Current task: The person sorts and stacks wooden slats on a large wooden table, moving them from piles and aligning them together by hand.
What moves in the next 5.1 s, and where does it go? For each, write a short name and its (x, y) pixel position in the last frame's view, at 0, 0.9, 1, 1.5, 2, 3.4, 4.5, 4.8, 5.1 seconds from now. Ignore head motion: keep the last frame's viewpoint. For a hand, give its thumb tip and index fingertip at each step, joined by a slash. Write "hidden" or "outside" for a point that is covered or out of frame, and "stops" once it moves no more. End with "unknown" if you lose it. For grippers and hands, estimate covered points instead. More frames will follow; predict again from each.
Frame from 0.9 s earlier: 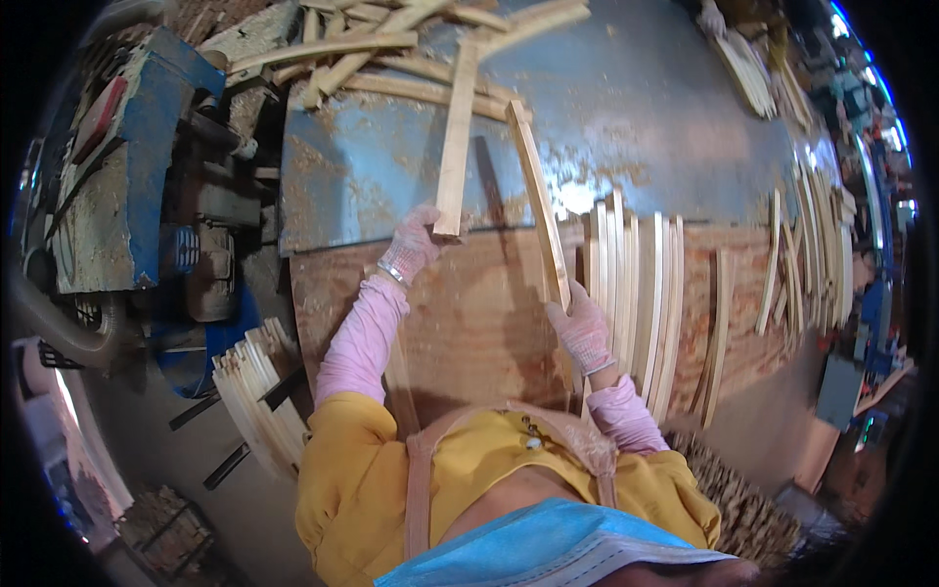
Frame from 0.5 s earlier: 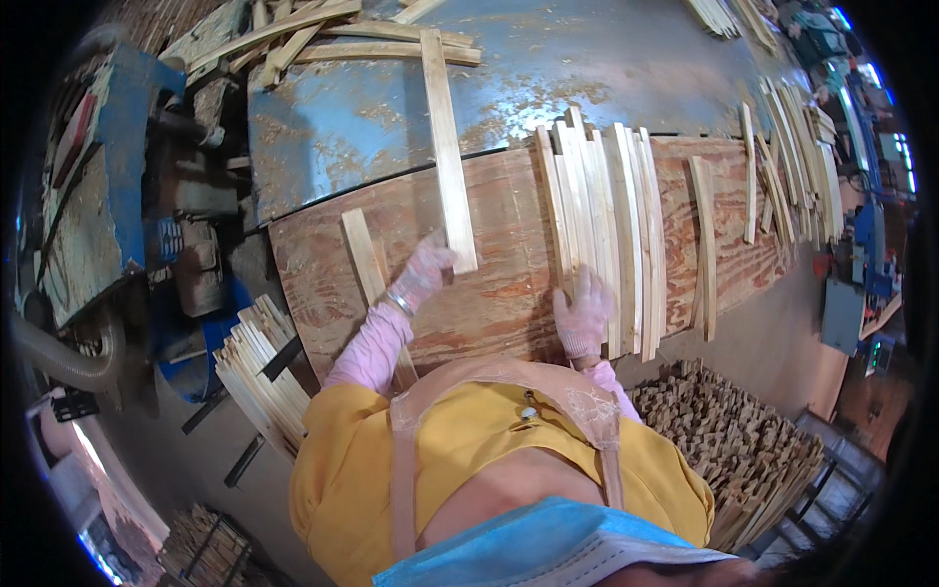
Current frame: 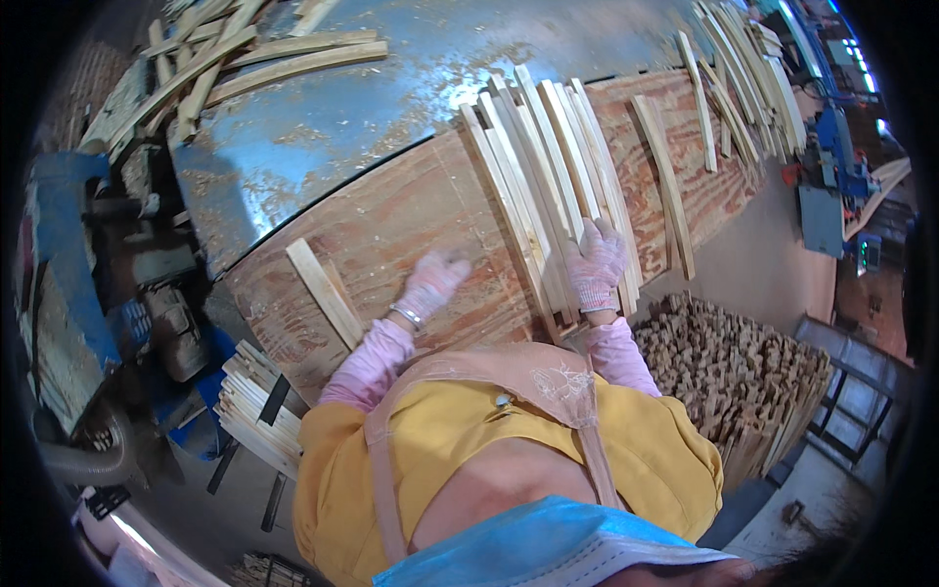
pair of curved wooden slats: (293, 60) (288, 66) (285, 68) (405, 174) (408, 205) (515, 221) hidden hidden hidden
pale wooden slat: (217, 56) (225, 39) (225, 38) (225, 206) (363, 257) (493, 237) hidden hidden hidden
small bundle of wooden slats: (329, 296) (329, 296) (329, 296) (329, 296) (329, 296) (329, 296) (338, 305) (349, 340) (294, 377)
left hand: (467, 268)/(465, 249) (222, 97)/(205, 98) (232, 91)/(218, 99) (307, 217)/(315, 217) (434, 297)/(436, 285) (528, 299)/(503, 285) (380, 359)/(351, 362) (386, 380)/(359, 357) (337, 422)/(293, 413)
right hand: (573, 240)/(589, 217) (357, 76)/(352, 36) (351, 81)/(347, 42) (488, 210)/(460, 224) (454, 277)/(456, 263) (552, 320)/(563, 286) (431, 338)/(410, 310) (354, 373)/(345, 344) (281, 406)/(277, 395)

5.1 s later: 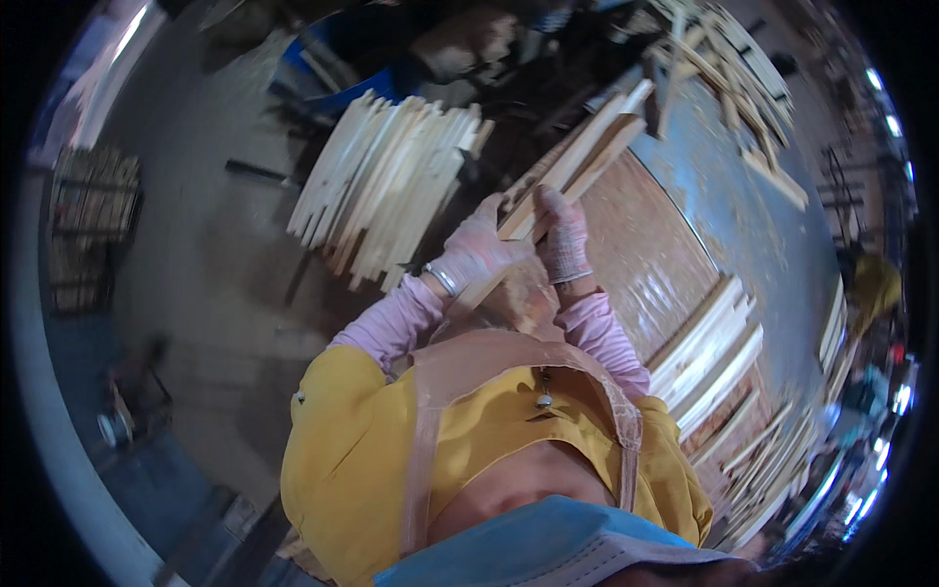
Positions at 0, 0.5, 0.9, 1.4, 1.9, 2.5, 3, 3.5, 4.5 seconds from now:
small bundle of wooden slats: (543, 198) (339, 145) (354, 161) (376, 130) hidden hidden hidden hidden hidden
long curved wooden slat: (671, 76) (671, 76) (671, 76) (671, 76) (671, 76) (702, 173) (484, 115) (380, 151) hidden
left hand: (525, 253)/(500, 200) (357, 201)/(331, 173) (363, 197)/(344, 184) (382, 143)/(361, 124) (629, 129)/(626, 120) (634, 149)/(645, 108) (425, 184)/(406, 164) (361, 188)/(350, 188) (625, 113)/(625, 86)
right hand: (537, 188)/(530, 181) (456, 185)/(465, 166) (529, 228)/(537, 217) (568, 231)/(578, 215) (644, 135)/(662, 125) (731, 279)/(718, 262) (647, 189)/(629, 184) (586, 207)/(575, 209) (707, 183)/(719, 182)

